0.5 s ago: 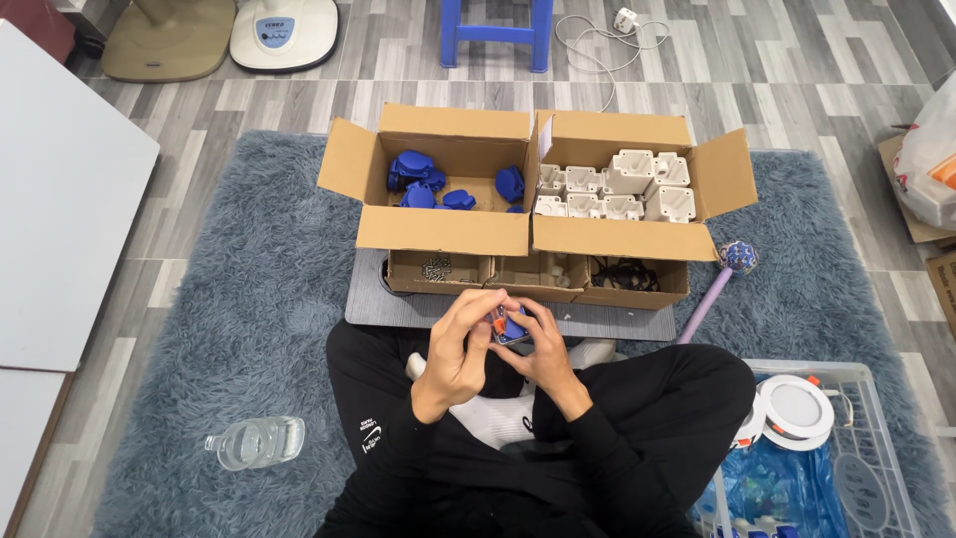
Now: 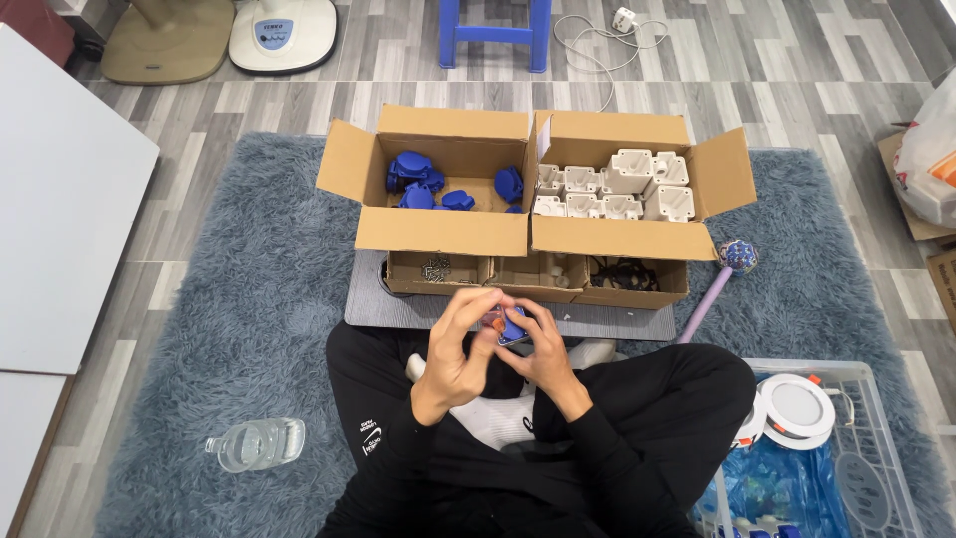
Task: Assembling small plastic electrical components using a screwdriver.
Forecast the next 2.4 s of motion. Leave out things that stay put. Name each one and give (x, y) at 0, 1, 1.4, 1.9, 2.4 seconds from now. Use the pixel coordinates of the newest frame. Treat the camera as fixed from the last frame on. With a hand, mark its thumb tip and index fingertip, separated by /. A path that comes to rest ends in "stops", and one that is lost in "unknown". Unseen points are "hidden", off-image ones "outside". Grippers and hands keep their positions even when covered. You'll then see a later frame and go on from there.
orange-handled screwdriver: (497, 321) (493, 320) (495, 386) (500, 463) (506, 488)
blue and white electrical socket: (512, 326) (512, 326) (511, 323) (512, 322) (528, 339)
left hand: (497, 328)/(506, 291) (509, 329)/(498, 282) (512, 408)/(518, 363) (524, 478)/(556, 449) (513, 419)/(521, 402)
right hand: (492, 343)/(506, 310) (494, 341)/(506, 312) (494, 348)/(510, 308) (493, 344)/(517, 297) (516, 365)/(538, 309)

